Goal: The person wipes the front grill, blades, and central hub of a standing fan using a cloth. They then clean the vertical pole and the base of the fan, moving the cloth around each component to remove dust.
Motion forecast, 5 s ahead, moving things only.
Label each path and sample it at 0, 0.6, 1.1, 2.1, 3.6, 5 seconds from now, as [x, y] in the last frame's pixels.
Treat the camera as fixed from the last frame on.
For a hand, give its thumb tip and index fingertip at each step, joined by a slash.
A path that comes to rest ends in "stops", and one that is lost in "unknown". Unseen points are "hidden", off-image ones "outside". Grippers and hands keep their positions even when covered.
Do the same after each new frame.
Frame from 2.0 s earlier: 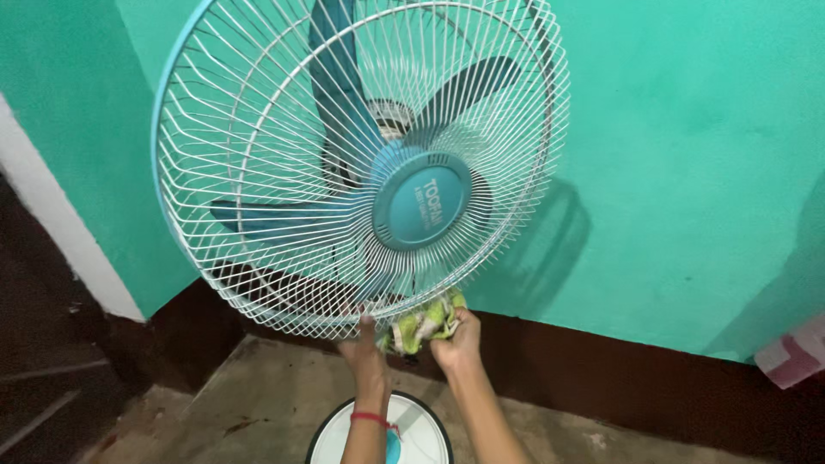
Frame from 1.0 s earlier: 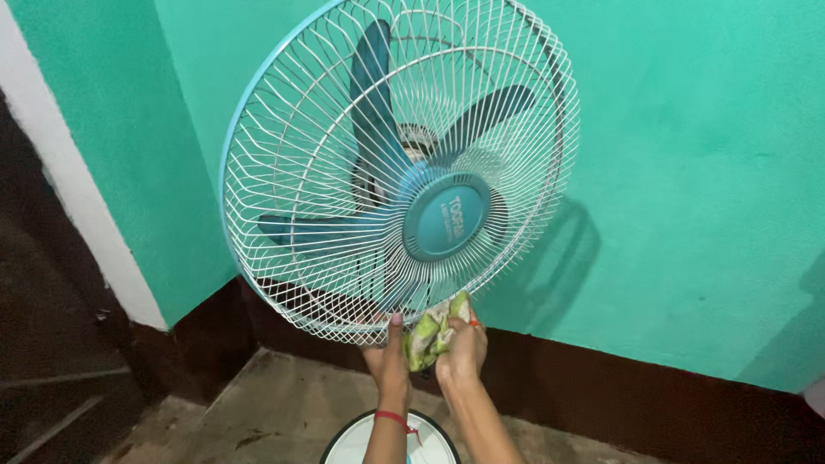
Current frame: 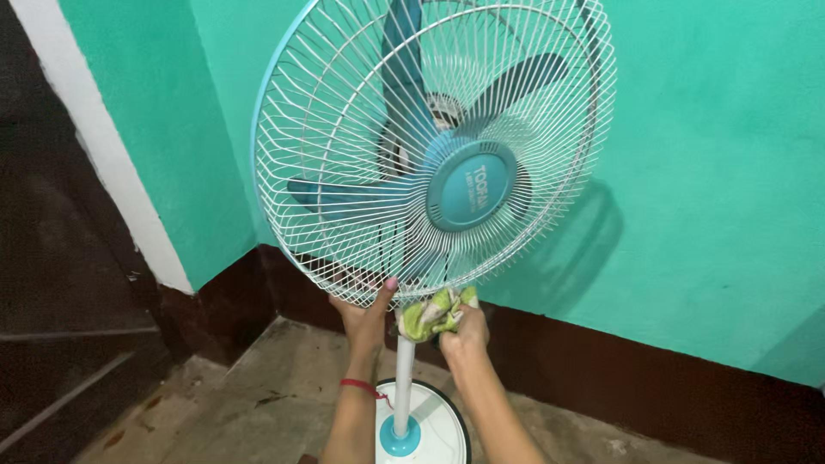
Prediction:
green and white cloth: [434, 314] [437, 331] [413, 330] [391, 340] [387, 321] [347, 315]
blue and white standing fan: [445, 168] [438, 162] [446, 172] [418, 165] [414, 172] [391, 161]
left hand: [394, 283]/[341, 270] [394, 289]/[343, 282] [388, 295]/[354, 262] [348, 287]/[264, 268] [343, 285]/[303, 257] [293, 246]/[276, 224]
right hand: [459, 305]/[456, 289] [465, 319]/[451, 302] [440, 317]/[427, 305] [419, 324]/[409, 310] [410, 301]/[404, 288] [324, 324]/[332, 302]

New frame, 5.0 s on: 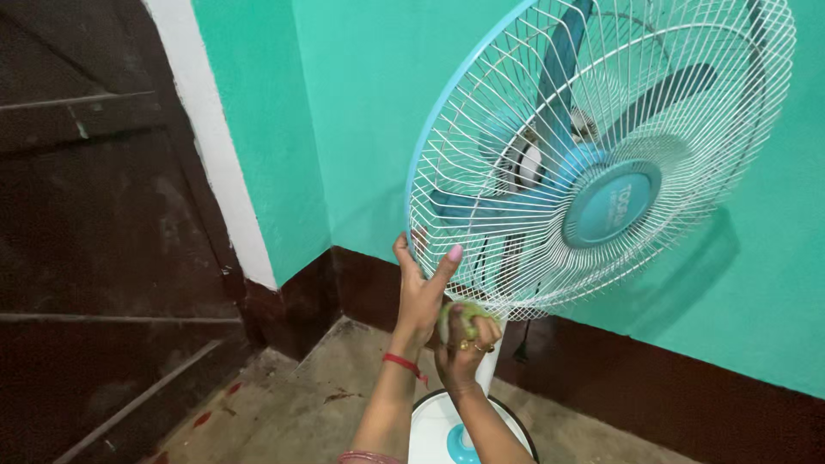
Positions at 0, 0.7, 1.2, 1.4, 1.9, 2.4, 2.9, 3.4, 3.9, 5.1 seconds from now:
green and white cloth: [467, 321] [462, 296] [465, 301] [468, 302] [469, 331] [451, 290] [450, 300] [471, 279] [464, 271] [467, 228]
blue and white standing fan: [583, 178] [578, 180] [575, 180] [572, 178] [572, 181] [565, 180] [555, 186] [563, 190] [574, 186] [568, 185]
left hand: [454, 252]/[418, 228] [413, 237]/[426, 236] [417, 233]/[428, 238] [417, 236]/[428, 236] [377, 216]/[367, 200] [405, 180]/[418, 170] [411, 184]/[432, 166] [430, 194]/[439, 166] [430, 193]/[439, 164] [386, 177]/[434, 172]
right hand: [439, 327]/[456, 307] [444, 303]/[467, 270] [435, 291]/[429, 280] [437, 308]/[426, 290] [459, 341]/[461, 313] [432, 286]/[464, 263] [423, 295]/[414, 278] [455, 285]/[474, 259] [440, 272]/[425, 245] [439, 256]/[437, 212]

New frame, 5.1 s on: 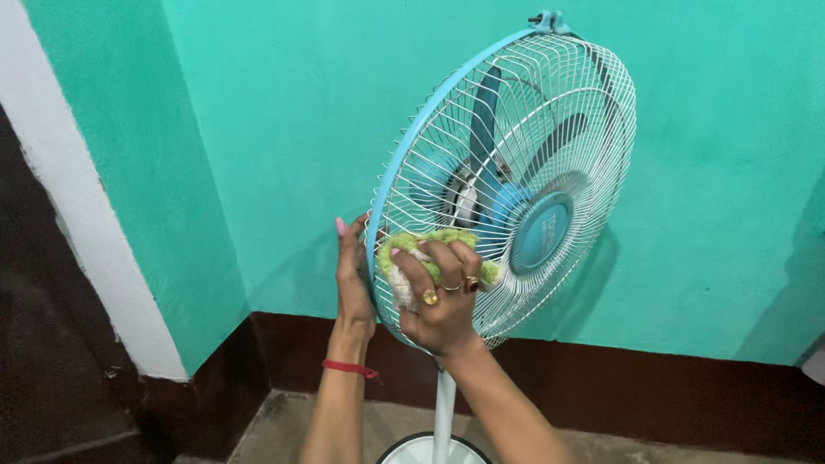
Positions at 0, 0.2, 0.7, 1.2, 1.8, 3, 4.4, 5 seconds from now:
green and white cloth: [428, 263] [428, 267] [457, 294] [511, 278] [465, 208] [522, 244] [541, 271] [528, 156]
left hand: [336, 225]/[379, 212] [335, 227]/[379, 212] [341, 220]/[351, 210] [395, 119]/[358, 107] [468, 155]/[410, 104] [457, 147]/[384, 90] [481, 125]/[389, 66] [505, 84]/[443, 52]
right hand: [403, 295]/[398, 253] [406, 293]/[405, 255] [456, 280]/[454, 252] [501, 263]/[512, 236] [458, 223]/[456, 187] [503, 223]/[521, 210] [534, 250]/[543, 237] [514, 163]/[509, 135]

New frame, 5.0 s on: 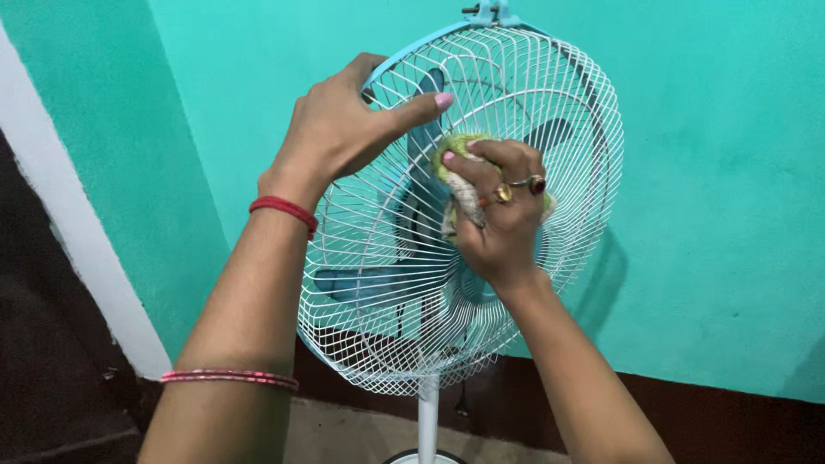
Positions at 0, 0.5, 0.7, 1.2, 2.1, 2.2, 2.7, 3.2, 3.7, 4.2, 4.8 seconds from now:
green and white cloth: [472, 183] [477, 214] [482, 220] [489, 283] [507, 183] [508, 193] [510, 233] [530, 122] [520, 155] [513, 181] [519, 225]
blue and white standing fan: [464, 229] [465, 229] [464, 226] [461, 233] [447, 222] [453, 222] [458, 230] [447, 238] [453, 234] [457, 230] [458, 223]
left hand: [438, 110]/[390, 76] [439, 109]/[390, 73] [436, 96]/[382, 66] [431, 114]/[367, 19] [481, 101]/[399, 61] [484, 100]/[401, 59] [469, 99]/[385, 41] [487, 93]/[412, 30] [490, 42]/[424, 32] [507, 70]/[434, 24] [486, 158]/[463, 4]
right hand: [460, 189]/[448, 161] [470, 219]/[468, 194] [481, 232]/[477, 204] [476, 283]/[470, 259] [504, 189]/[504, 160] [510, 193]/[506, 168] [492, 246]/[485, 225] [532, 133]/[524, 88] [514, 166]/[501, 136] [497, 198]/[495, 167] [503, 254]/[492, 237]

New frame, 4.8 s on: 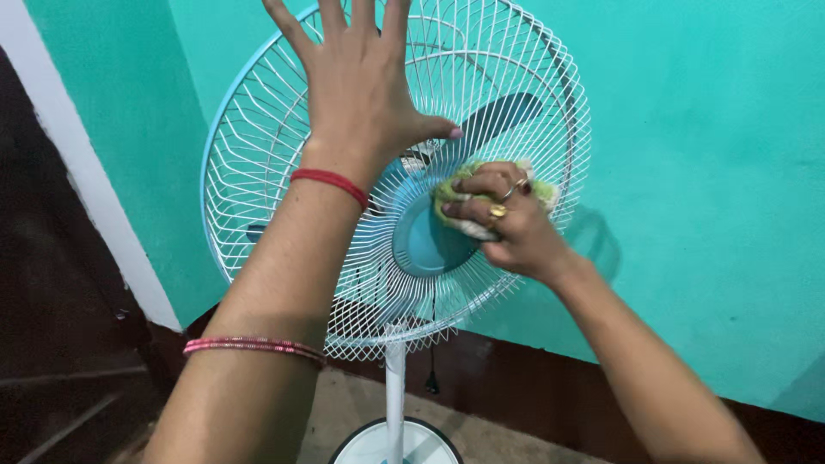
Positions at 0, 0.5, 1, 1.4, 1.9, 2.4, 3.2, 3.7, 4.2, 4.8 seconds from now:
green and white cloth: [480, 201] [523, 143] [505, 187] [493, 206] [576, 182] [536, 199] [518, 211] [571, 239] [555, 230] [523, 241]
blue and white standing fan: [410, 196] [418, 206] [417, 209] [422, 205] [424, 200] [417, 209] [428, 200] stops
left hand: [444, 131]/outside [461, 169]/[429, 3] [458, 168]/[434, 9] [457, 178]/[436, 9] [449, 198]/[451, 19] [458, 198]/[476, 50] [468, 186]/[482, 55] [482, 229]/[495, 79] [488, 242]/[520, 124] [467, 209]/[532, 135]
right hand: [464, 231]/[449, 212] [518, 148]/[517, 107] [502, 181]/[498, 161] [488, 210]/[480, 195] [583, 173]/[592, 143] [537, 186]/[538, 153] [510, 220]/[508, 196] [566, 234]/[587, 212] [555, 220]/[567, 184] [514, 255]/[520, 213]

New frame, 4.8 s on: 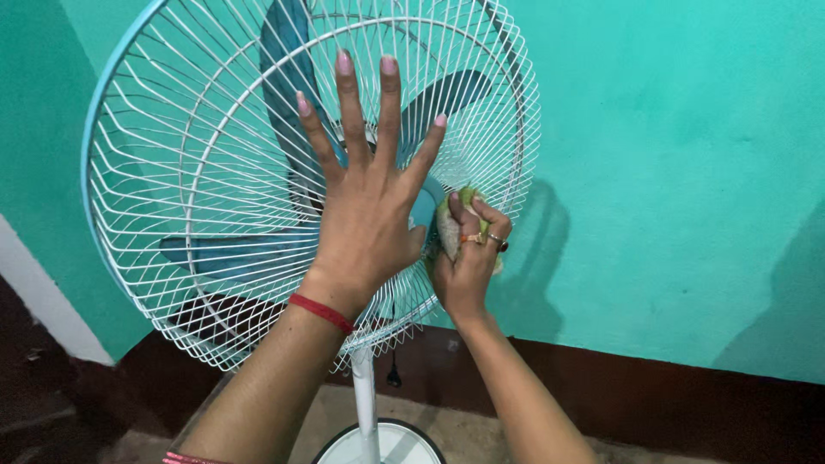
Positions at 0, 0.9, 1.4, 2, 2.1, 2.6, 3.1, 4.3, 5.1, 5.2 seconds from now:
green and white cloth: [460, 226] [497, 252] [461, 256] [446, 300] [481, 299] [462, 287] [450, 268] [450, 284] [464, 282] [468, 281]
blue and white standing fan: [353, 196] [353, 196] [351, 196] [352, 194] [355, 197] [362, 197] [369, 188] [345, 193] stops
left hand: [393, 198]/[452, 115] [391, 206]/[448, 123] [405, 198]/[454, 128] [386, 200]/[451, 130] [383, 201]/[454, 133] [407, 204]/[461, 137] [423, 252]/[446, 191] [389, 290]/[408, 237] [350, 305]/[227, 383] [343, 310]/[229, 378]
right hand: [452, 240]/[455, 196] [507, 230]/[524, 206] [469, 251]/[481, 216] [458, 299]/[449, 262] [487, 287]/[497, 258] [471, 268]/[487, 240] [433, 282]/[447, 236] [454, 282]/[465, 260] [456, 287]/[456, 260] [459, 286]/[458, 261]

